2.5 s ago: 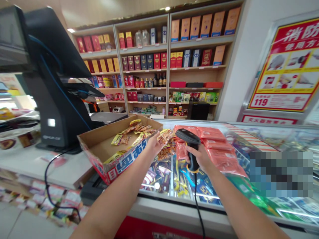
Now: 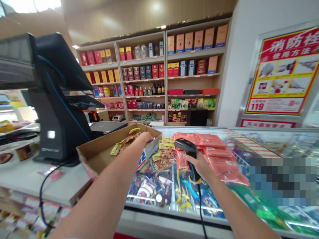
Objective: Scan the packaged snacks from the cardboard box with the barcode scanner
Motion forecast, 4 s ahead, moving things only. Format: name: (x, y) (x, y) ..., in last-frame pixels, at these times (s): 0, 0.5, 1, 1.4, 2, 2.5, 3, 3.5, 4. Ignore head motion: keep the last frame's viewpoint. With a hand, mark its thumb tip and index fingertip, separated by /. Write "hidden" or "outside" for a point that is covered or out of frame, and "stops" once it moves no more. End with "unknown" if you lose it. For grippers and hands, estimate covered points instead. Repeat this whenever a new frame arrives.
yellow-topped snack packet: hidden hidden (165, 135) (169, 146) (162, 140) (162, 140) (162, 140) (164, 142) (167, 144)

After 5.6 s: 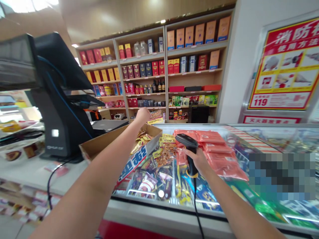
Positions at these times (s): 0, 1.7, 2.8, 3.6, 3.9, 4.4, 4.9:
yellow-topped snack packet: (155, 118) hidden (167, 140) (167, 140) (167, 140) (167, 140) hidden
yellow-topped snack packet: hidden hidden hidden hidden (142, 134) (140, 130) (149, 132)
right hand: (183, 149)/(186, 156) (180, 155)/(185, 161) (184, 148)/(187, 154) stops

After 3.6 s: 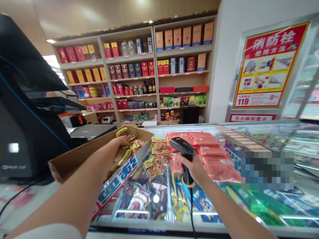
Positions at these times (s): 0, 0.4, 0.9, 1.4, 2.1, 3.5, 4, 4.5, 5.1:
yellow-topped snack packet: hidden (132, 141) (128, 137) (138, 139) (153, 142) (161, 148) (160, 150) (160, 150) hidden
left hand: (131, 145)/(127, 141) (131, 137)/(127, 139) (126, 135)/(123, 139) unknown

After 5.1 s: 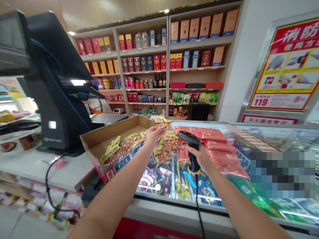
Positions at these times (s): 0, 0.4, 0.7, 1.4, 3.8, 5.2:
black barcode scanner: (192, 145) (191, 146) (186, 151) (185, 153) (194, 144) (190, 147)
yellow-topped snack packet: (163, 125) (164, 133) (159, 138) (155, 137) (177, 163) (177, 163)
yellow-topped snack packet: hidden hidden hidden hidden (149, 123) (166, 143)
left hand: (163, 126)/(158, 128) (162, 133)/(159, 136) (164, 140)/(163, 140) (162, 140)/(160, 139) (149, 125)/(147, 125) (162, 141)/(163, 140)
right hand: (185, 147)/(188, 153) (185, 148)/(187, 154) (181, 155)/(183, 160) (180, 156)/(182, 161) (186, 144)/(188, 152) (184, 148)/(186, 155)

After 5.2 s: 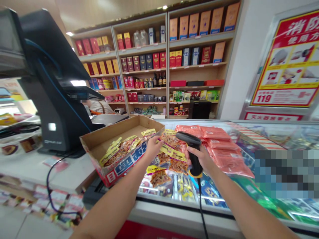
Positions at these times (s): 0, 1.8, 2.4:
black barcode scanner: (193, 147) (199, 142) (194, 145)
yellow-topped snack packet: hidden (152, 119) (165, 137)
left hand: (163, 141)/(164, 140) (154, 120)/(152, 118) (162, 135)/(160, 136)
right hand: (186, 148)/(188, 155) (191, 141)/(192, 149) (187, 148)/(190, 156)

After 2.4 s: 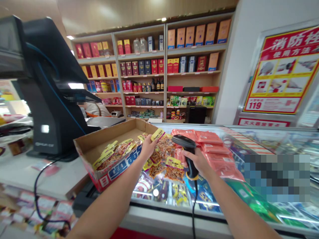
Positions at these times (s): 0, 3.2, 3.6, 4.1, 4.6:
yellow-topped snack packet: (160, 140) (159, 153) hidden hidden hidden
yellow-topped snack packet: hidden (152, 125) (160, 136) (157, 141) (158, 142)
left hand: (158, 138)/(157, 139) (150, 119)/(148, 119) (162, 139)/(158, 139) (154, 143)/(155, 142) (153, 143)/(154, 141)
right hand: (182, 151)/(185, 159) (183, 146)/(186, 155) (186, 145)/(186, 153) (181, 154)/(184, 160) (182, 157)/(185, 160)

